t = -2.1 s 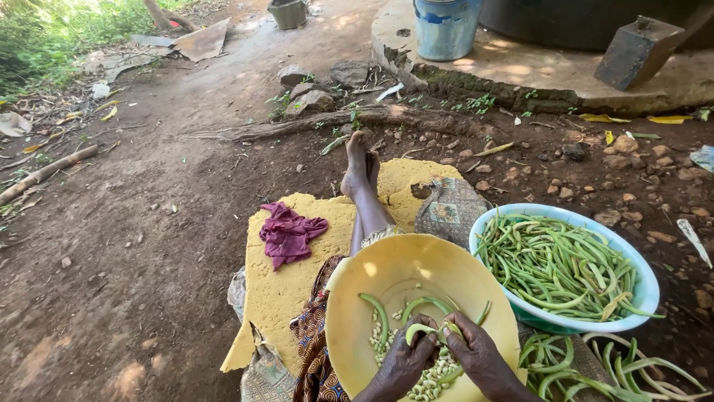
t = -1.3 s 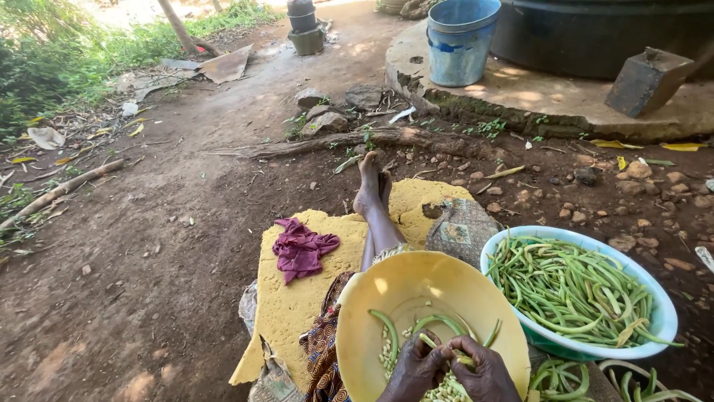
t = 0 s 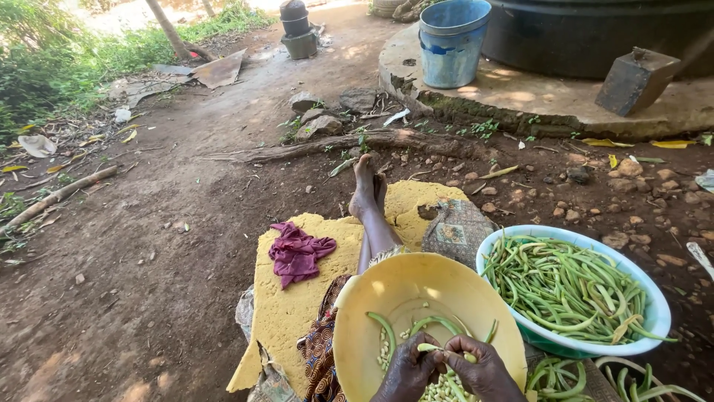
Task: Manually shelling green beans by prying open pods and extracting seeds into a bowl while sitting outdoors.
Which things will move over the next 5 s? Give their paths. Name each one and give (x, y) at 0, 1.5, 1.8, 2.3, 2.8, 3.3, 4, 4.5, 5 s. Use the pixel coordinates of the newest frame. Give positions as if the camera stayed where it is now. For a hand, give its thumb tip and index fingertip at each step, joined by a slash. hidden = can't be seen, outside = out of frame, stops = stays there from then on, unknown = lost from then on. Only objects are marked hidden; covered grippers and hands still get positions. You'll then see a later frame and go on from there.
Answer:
green bean pod: (443, 351) (451, 355) (452, 359) (529, 336) hidden hidden hidden hidden hidden
pale yellow-green bean pod: hidden hidden hidden (477, 344) (477, 344) (477, 344) (439, 330) (462, 341) (462, 338)
left hand: (442, 354)/(439, 353) (446, 356)/(441, 360) (432, 357)/(439, 353) (418, 337)/(421, 348) (426, 340)/(435, 355) (428, 344)/(435, 353) (430, 353)/(436, 355) (450, 370)/(449, 374) (450, 374)/(453, 372)
right hand: (446, 358)/(446, 361) (450, 358)/(448, 360) (450, 362)/(448, 360) (535, 340)/(532, 340) (536, 378)/(530, 356) (472, 373)/(461, 354) (445, 364)/(447, 351) (456, 348)/(453, 344) (450, 353)/(458, 357)

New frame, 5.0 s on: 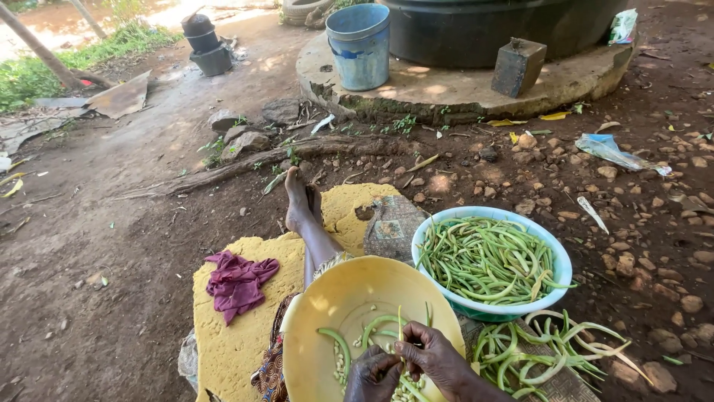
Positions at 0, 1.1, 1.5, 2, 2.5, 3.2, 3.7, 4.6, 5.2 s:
pale yellow-green bean pod: (400, 333) (412, 342) (416, 345) (396, 346) (383, 330) (382, 338) (383, 337) (393, 342) (392, 338)
left hand: (401, 368)/(403, 365) (394, 362)/(399, 355) (397, 370)/(398, 371) (385, 358)/(388, 359) (387, 356)/(387, 353) (391, 354)/(389, 354) (388, 350)/(390, 359) (385, 349)/(392, 357) (390, 358)/(394, 359)
right hand: (397, 348)/(405, 350) (415, 350)/(422, 246) (401, 247)/(419, 156) (402, 324)/(414, 249) (393, 351)/(388, 345) (397, 350)/(389, 347) (399, 351)/(395, 350) (400, 349)/(392, 343) (400, 343)/(390, 348)

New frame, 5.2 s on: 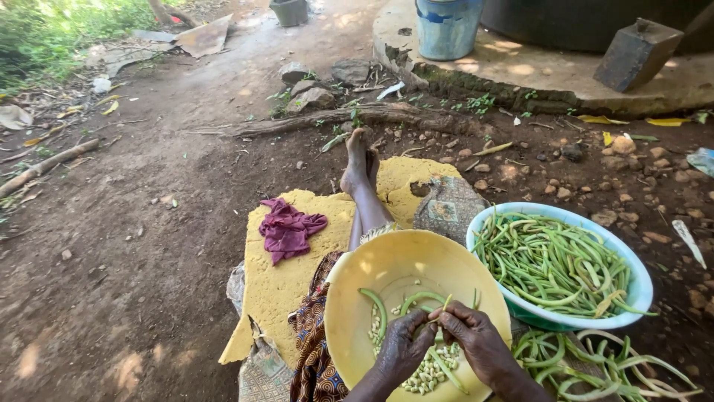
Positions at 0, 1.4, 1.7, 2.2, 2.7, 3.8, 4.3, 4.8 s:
pale yellow-green bean pod: (443, 309) (440, 330) (475, 302) (465, 308) (473, 324) (471, 317) stops
curved green bean pod: (424, 295) (424, 295) (424, 295) (424, 295) (432, 291) (460, 303) (448, 302) (438, 293)
left hand: (432, 329)/(436, 331) (432, 327)/(424, 335) (411, 318)/(411, 319) (406, 321)/(399, 308) (413, 317)/(407, 314) (438, 338)/(443, 337) (434, 336)/(436, 343) (427, 326)/(432, 331)
right hand: (443, 318)/(432, 320) (428, 336)/(430, 330) (465, 312)/(453, 309) (452, 320)/(450, 317) (447, 322)/(436, 326) (448, 315)/(443, 318) (440, 322)/(432, 325) (442, 326)/(437, 321)

